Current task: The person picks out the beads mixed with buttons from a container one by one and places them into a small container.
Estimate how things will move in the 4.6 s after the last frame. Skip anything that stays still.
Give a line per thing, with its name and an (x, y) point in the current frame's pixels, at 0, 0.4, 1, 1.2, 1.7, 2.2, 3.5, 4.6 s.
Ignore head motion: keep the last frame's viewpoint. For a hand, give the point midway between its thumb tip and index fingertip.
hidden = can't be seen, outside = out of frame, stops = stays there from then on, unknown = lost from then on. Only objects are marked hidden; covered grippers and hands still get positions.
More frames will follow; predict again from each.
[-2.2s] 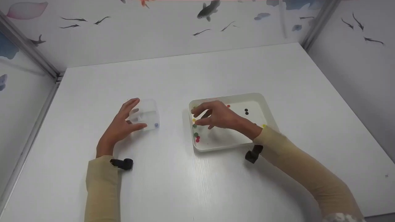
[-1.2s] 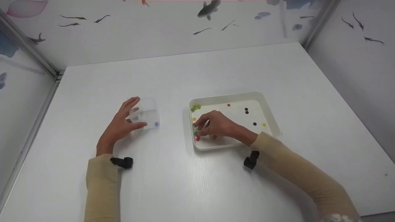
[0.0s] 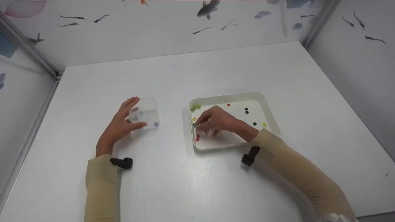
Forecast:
dark green bead: (194, 125) (194, 123) (182, 119) (176, 117) (162, 112) (148, 108) (142, 107) hidden
right hand: (200, 129) (197, 125) (186, 122) (180, 120) (167, 115) (153, 110) (146, 109) (160, 109)

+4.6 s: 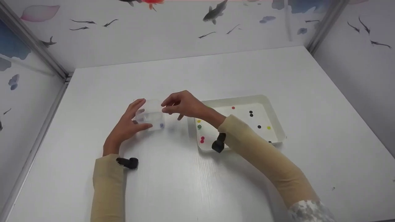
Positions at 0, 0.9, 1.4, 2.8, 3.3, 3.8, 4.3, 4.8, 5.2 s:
dark green bead: (199, 126) (199, 126) (199, 126) (199, 128) (199, 127) (199, 122) (194, 115) (179, 113) (165, 112)
right hand: (166, 110) (194, 114) (201, 118) (203, 129) (203, 129) (203, 125) (198, 118) (183, 116) (170, 115)

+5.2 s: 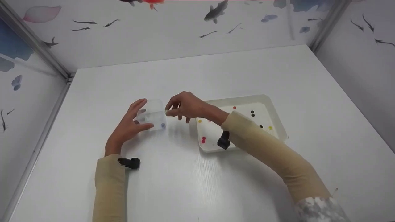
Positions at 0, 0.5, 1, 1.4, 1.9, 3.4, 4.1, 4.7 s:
dark green bead: (166, 112) (157, 112) (154, 112) (155, 119) (157, 127) stops
right hand: (171, 115) (160, 114) (158, 114) (161, 113) (171, 111) (207, 106) (208, 108) (208, 111)

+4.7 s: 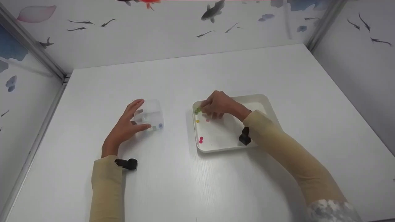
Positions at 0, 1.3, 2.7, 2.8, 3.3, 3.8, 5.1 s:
light green bead: (201, 109) (203, 112) (174, 106) (171, 106) (153, 107) (154, 114) hidden
right hand: (206, 111) (206, 115) (178, 108) (174, 109) (157, 110) (155, 110) (194, 104)

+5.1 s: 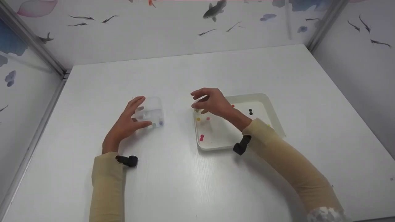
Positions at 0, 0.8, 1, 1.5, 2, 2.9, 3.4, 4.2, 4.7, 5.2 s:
right hand: (195, 102) (203, 108) (203, 109) (203, 107) (199, 106) (200, 110) (200, 112) (201, 112) (202, 111) (201, 108)

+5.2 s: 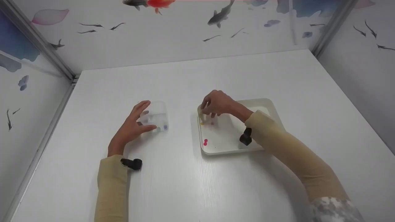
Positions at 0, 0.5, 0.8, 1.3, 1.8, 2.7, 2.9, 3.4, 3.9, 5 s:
light green bead: (202, 110) (194, 109) (189, 108) (175, 108) (158, 112) hidden hidden hidden hidden hidden
right hand: (205, 113) (198, 112) (193, 110) (178, 110) (161, 115) (163, 114) (168, 113) (175, 113) (189, 111) (206, 113)

